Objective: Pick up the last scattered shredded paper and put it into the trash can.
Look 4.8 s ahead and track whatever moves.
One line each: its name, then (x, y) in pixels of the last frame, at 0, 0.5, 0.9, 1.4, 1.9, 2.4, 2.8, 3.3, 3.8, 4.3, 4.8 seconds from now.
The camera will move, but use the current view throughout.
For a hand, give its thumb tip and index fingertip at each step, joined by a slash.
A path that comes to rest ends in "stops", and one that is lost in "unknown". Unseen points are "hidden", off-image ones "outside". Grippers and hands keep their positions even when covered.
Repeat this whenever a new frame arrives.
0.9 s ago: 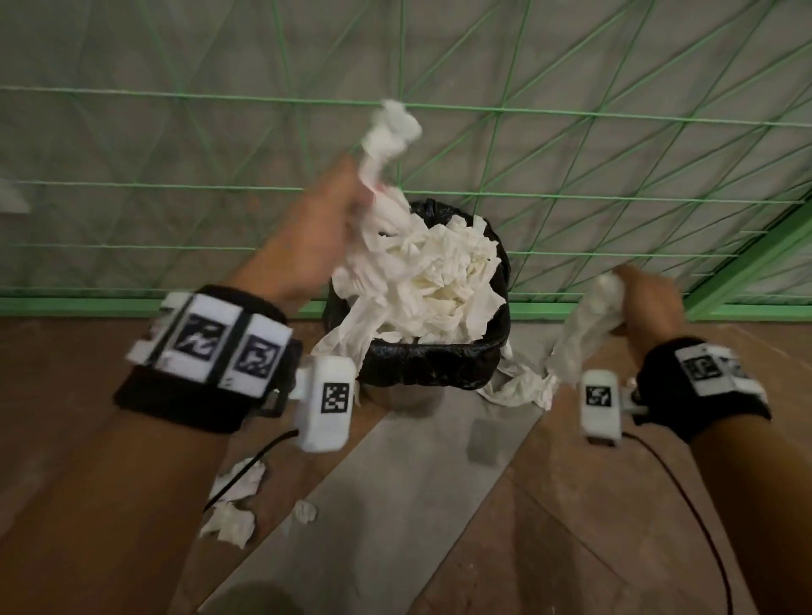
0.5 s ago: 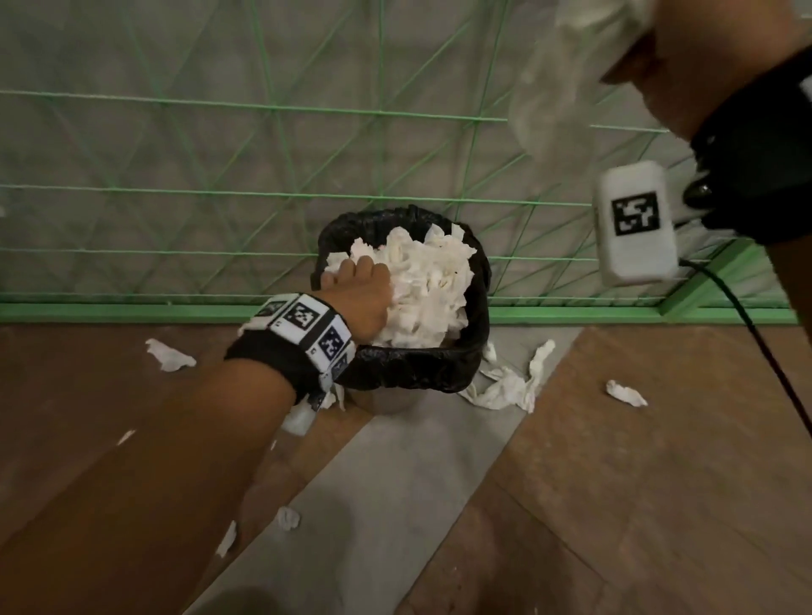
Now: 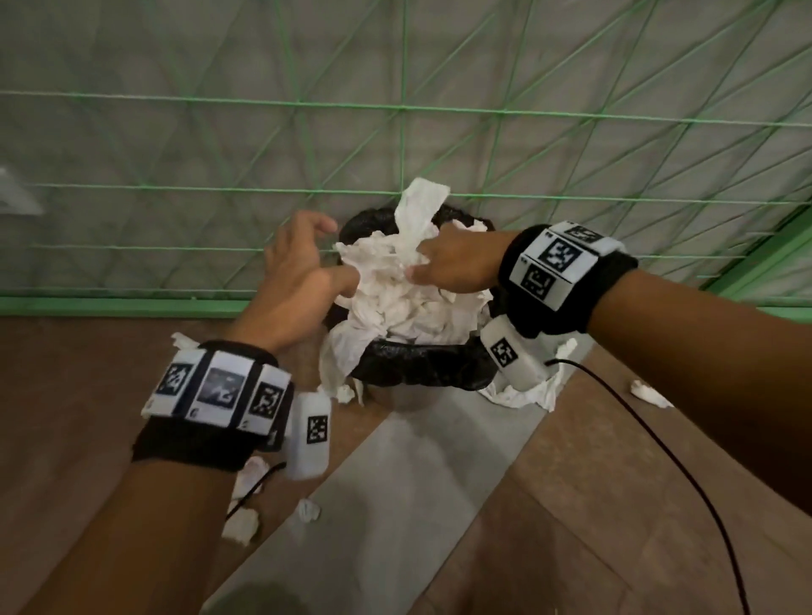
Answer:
wide white paper strip: (417, 218) (399, 217) (399, 217) (399, 217) (399, 217) (399, 217) hidden hidden hidden hidden hidden
tangled white paper strip: (527, 391) (527, 391) (527, 391) (527, 373) (528, 356) (428, 166) (377, 268) hidden hidden hidden hidden
ragged white paper strip: (346, 392) (346, 392) (346, 392) (346, 392) (323, 391) (308, 391) (217, 190) (408, 251) hidden hidden hidden
long twisted paper strip: (161, 456) (161, 456) (161, 456) (161, 456) (161, 456) (161, 456) (161, 456) (161, 456) (163, 444) (165, 436) (198, 361)
tiny white paper wad: (511, 351) (511, 351) (511, 351) (511, 351) (511, 351) (511, 351) (511, 351) (511, 351) (504, 298) (492, 209) hidden
left hand: (358, 285)/(344, 231) (356, 347)/(339, 331) (406, 311)/(411, 320) (283, 360)/(287, 361) (378, 403)/(363, 396) (284, 414)/(290, 410) (193, 173)/(191, 155) (421, 308)/(435, 313) (306, 281)/(313, 260) (254, 447)/(244, 413) (213, 363)/(210, 365)
right hand: (408, 269)/(427, 260) (445, 230)/(425, 237) (600, 315)/(597, 317) (508, 376)/(528, 365) (578, 316)/(584, 342) (463, 95)/(461, 103) (391, 246)/(391, 264) (530, 281)/(526, 286) (513, 383)/(511, 381) (492, 212)/(509, 199) (475, 283)/(463, 278)

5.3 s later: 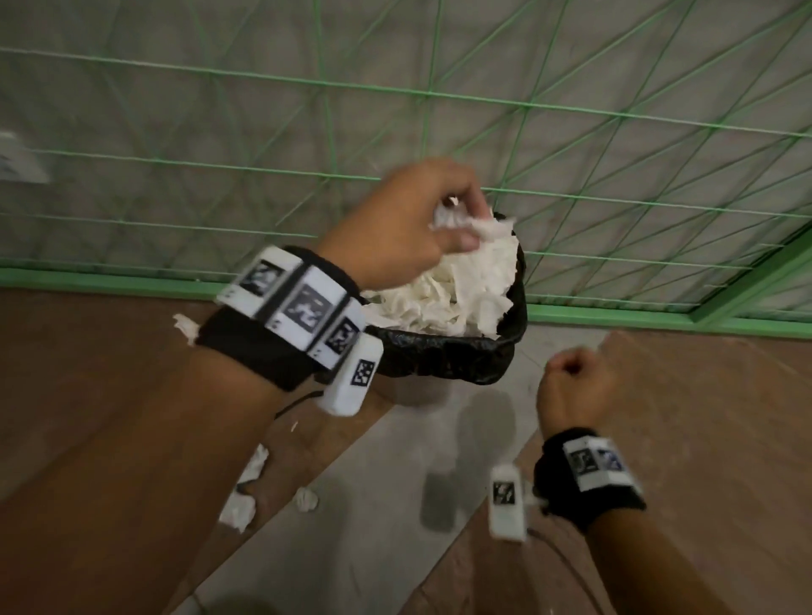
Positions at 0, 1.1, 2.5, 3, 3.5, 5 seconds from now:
small round paper scrap: (306, 500) (291, 543) (329, 544) hidden hidden hidden
tapered white paper scrap: (187, 327) (187, 327) (187, 327) (208, 362) (228, 393) hidden
small crinkled paper scrap: hidden (418, 446) (418, 446) (431, 459) (446, 477) hidden
left hand: (480, 241)/(480, 220) (212, 413)/(188, 376) (300, 238)/(295, 217) unknown
right hand: (559, 375)/(547, 365) (299, 548)/(295, 552) (409, 443)/(427, 423) unknown

